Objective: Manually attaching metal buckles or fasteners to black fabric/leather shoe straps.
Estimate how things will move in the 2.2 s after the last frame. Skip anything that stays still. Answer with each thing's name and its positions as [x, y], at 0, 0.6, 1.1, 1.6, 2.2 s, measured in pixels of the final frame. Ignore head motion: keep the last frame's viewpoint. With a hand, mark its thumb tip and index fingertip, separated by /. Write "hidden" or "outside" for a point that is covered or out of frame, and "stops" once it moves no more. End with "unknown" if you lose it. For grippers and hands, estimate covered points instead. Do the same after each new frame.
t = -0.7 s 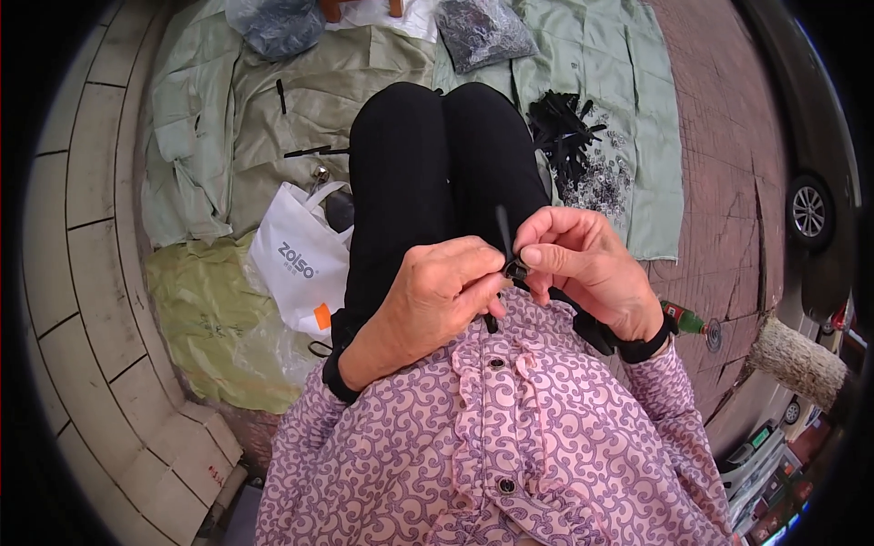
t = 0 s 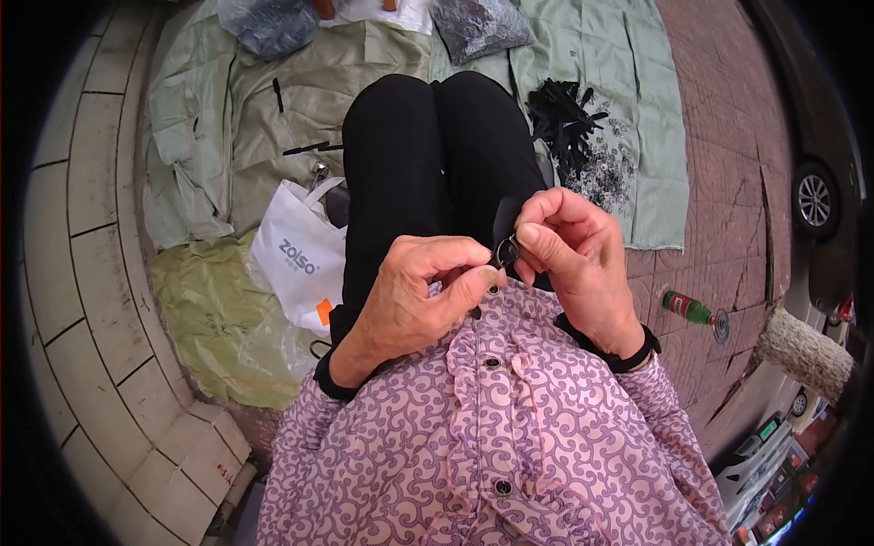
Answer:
black shoe strap: [503, 238] [487, 258] [492, 263] [495, 265] [501, 260]
left hand: [489, 275]/[493, 276] [509, 270]/[495, 226] [506, 268]/[496, 239] [505, 279]/[494, 245] [497, 293]/[483, 302]
right hand: [523, 228]/[522, 231] [519, 233]/[517, 234] [520, 236]/[517, 241] [526, 230]/[526, 232] [512, 292]/[517, 192]

